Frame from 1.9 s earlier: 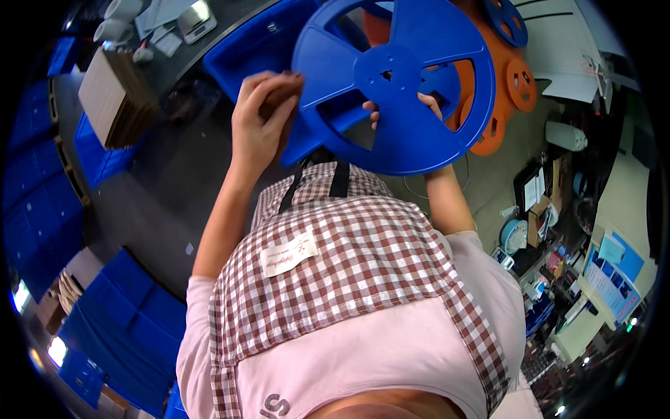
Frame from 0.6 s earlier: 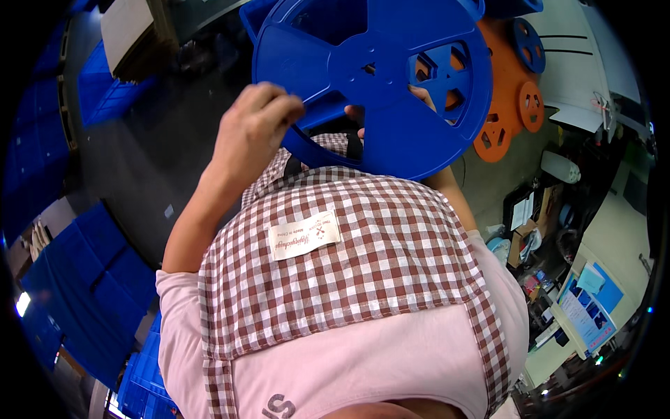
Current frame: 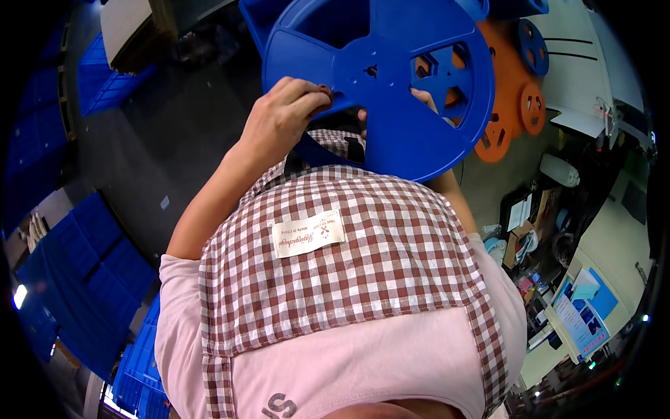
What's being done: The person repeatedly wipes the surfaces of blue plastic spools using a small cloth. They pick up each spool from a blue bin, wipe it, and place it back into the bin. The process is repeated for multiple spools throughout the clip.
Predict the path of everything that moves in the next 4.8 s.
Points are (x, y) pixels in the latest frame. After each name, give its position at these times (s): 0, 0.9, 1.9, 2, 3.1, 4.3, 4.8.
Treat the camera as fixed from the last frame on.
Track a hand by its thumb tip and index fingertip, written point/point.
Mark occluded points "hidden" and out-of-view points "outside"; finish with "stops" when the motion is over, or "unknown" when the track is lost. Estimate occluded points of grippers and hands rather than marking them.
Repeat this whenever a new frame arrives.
small brown cloth: (320, 96) (244, 79) (288, 261) (295, 285) (323, 224) hidden (385, 131)
blue plastic spool: (374, 73) (360, 72) (315, 87) (313, 93) (275, 139) (346, 75) (358, 74)
bunch of blue plastic spools: hidden hidden hidden hidden (327, 53) (383, 65) (384, 68)
left hand: (318, 108)/(327, 99) (243, 66)/(247, 52) (279, 232)/(281, 228) (285, 259)/(286, 254) (323, 201)/(314, 192) (366, 117)/(356, 102) (385, 113)/(376, 96)
right hand: (416, 92)/(369, 95) (403, 84)/(356, 87) (321, 102)/(323, 97) (320, 108)/(320, 104) (326, 35)/(335, 15) (388, 55)/(404, 34) (390, 59)/(399, 70)

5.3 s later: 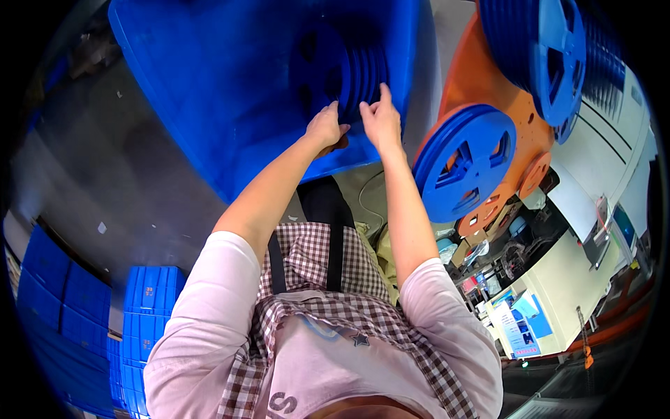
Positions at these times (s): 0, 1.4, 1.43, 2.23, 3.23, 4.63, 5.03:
small brown cloth: (335, 145) (527, 379) (520, 380) outside (387, 380) (251, 330) (269, 375)
blue plastic spool: (470, 164) (467, 394) (463, 397) outside (411, 354) (316, 152) (325, 126)
bunch of blue plastic spools: (364, 75) hidden hidden hidden hidden (450, 349) (450, 349)
left hand: (346, 126)/(334, 103) (507, 376)/(540, 387) (500, 377)/(533, 388) outside (353, 372)/(383, 388) (250, 316)/(247, 301) (267, 367)/(261, 354)
right hand: (363, 104)/(383, 85) (488, 347)/(467, 315) (485, 349)/(462, 320) (448, 360)/(417, 367) (448, 308)/(395, 295) (318, 152)/(319, 138) (318, 152)/(327, 141)

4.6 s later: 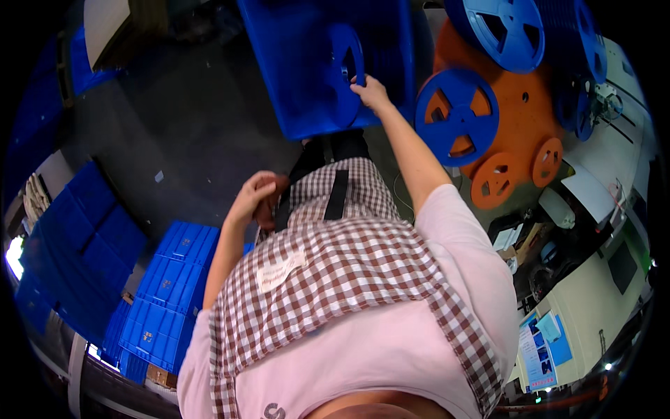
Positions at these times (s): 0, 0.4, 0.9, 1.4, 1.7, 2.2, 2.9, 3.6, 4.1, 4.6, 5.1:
small brown cloth: (271, 202) (270, 258) (255, 230) (240, 185) (269, 124) (391, 45) (403, 56) (403, 92) (302, 56) (303, 121) (282, 129)
blue plastic spool: (457, 117) (457, 117) (457, 117) (455, 115) (474, 110) (352, 113) (321, 113) (336, 107) (337, 113) (350, 89) (317, 83)
left hand: (276, 182)/(277, 175) (271, 244)/(270, 235) (258, 217)/(259, 208) (246, 167)/(250, 158) (276, 108)/(281, 98) (386, 55)/(403, 44) (383, 67)/(403, 57) (391, 97)/(405, 93) (300, 65)/(314, 57) (310, 122)/(319, 108) (300, 95)/(312, 91)
right hand: (351, 85)/(353, 80) (353, 98)/(361, 94) (361, 110)/(369, 94) (433, 120)/(461, 125) (464, 129)/(444, 105) (400, 116)/(381, 96) (406, 110)/(366, 96) (397, 109)/(379, 97) (414, 109)/(373, 89) (405, 88)/(381, 69) (358, 92)/(377, 61)

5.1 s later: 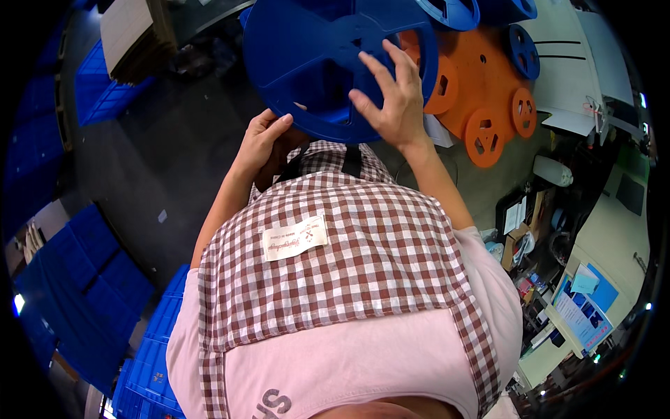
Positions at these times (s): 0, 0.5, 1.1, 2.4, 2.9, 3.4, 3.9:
small brown cloth: (278, 154) (265, 164) (278, 308) (258, 236) (267, 29) (365, 89) (313, 43)
blue plastic spool: (343, 50) (290, 69) (303, 90) hidden hidden hidden hidden
blue plastic spool: (448, 5) (448, 5) (448, 5) outside (309, 53) (305, 88) (296, 89)
left hand: (291, 113)/(301, 108) (262, 128)/(269, 122) (261, 280)/(264, 274) (247, 214)/(247, 205) (272, 47)/(270, 25) (351, 95)/(363, 84) (309, 52)/(316, 37)
right hand: (352, 95)/(364, 58) (309, 109)/(311, 98) (312, 119)/(313, 112) (401, 16)/outside (367, 52)/(313, 58) (365, 86)/(341, 93) (356, 81)/(315, 95)

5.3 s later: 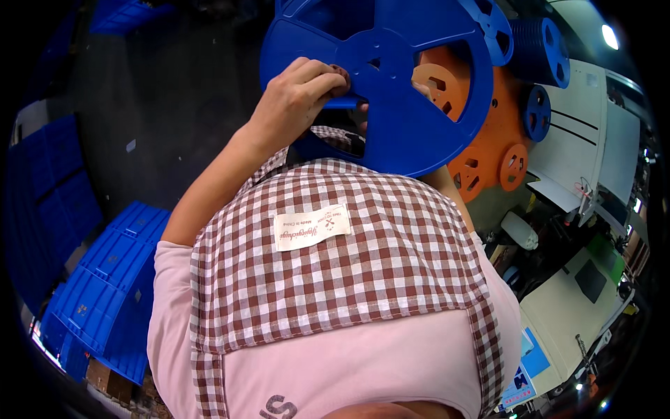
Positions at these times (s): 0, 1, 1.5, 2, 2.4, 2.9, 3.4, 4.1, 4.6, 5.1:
small brown cloth: (338, 80) (271, 155) (271, 152) (279, 281) (274, 257) (249, 226) outside (355, 16) (336, 37) (356, 133)
blue plastic spool: (376, 65) (341, 51) (321, 67) (315, 107) hidden hidden hidden hidden hidden hidden
blue plastic spool: (488, 25) (488, 25) (488, 25) (488, 25) (488, 25) (473, 32) hidden (459, 3) (393, 28) (358, 56)
left hand: (332, 90)/(345, 79) (338, 135)/(329, 127) (329, 126)/(317, 125) (284, 261)/(275, 263) (287, 249)/(281, 236) (254, 196)/(249, 192) (373, 3)/outside (399, 124)/(415, 118) (340, 58)/(353, 38) (340, 140)/(353, 133)
right hand: (413, 89)/(375, 78) (349, 64)/(335, 44) (329, 68)/(326, 67) (305, 125)/(312, 123) (365, 91)/(367, 83) (451, 65)/(469, 51) (436, 77)/(394, 62) (428, 92)/(399, 78) (419, 86)/(384, 86) (399, 112)/(382, 95)

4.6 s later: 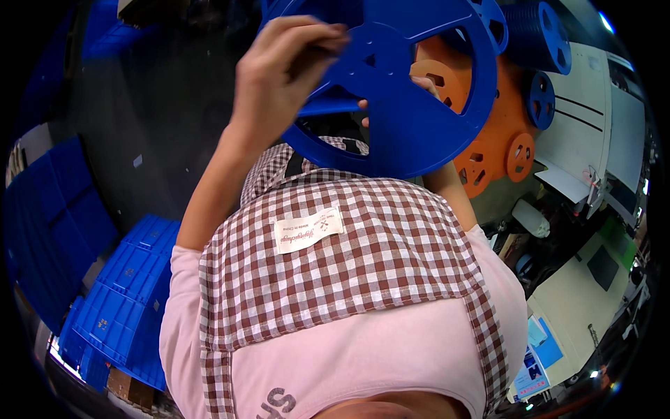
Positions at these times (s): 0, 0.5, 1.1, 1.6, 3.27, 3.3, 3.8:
small brown cloth: (329, 44) (355, 132) (322, 99) (284, 154) (281, 233) (280, 234) (269, 182)
blue plastic spool: (371, 62) (342, 84) (330, 92) (286, 79) hidden hidden hidden
blue plastic spool: (487, 21) (487, 21) (487, 21) (487, 21) (454, 33) (454, 36) (456, 41)
left hand: (334, 64)/(345, 45) (340, 138)/(352, 132) (315, 108)/(322, 98) (285, 135)/(288, 123) (292, 216)/(285, 211) (291, 217)/(284, 212) (273, 168)/(274, 157)
right hand: (415, 82)/(380, 84) (396, 108)/(379, 91) (400, 93)/(364, 97) (343, 88)/(354, 46) (452, 56)/(472, 47) (451, 58)/(472, 49) (459, 62)/(447, 47)

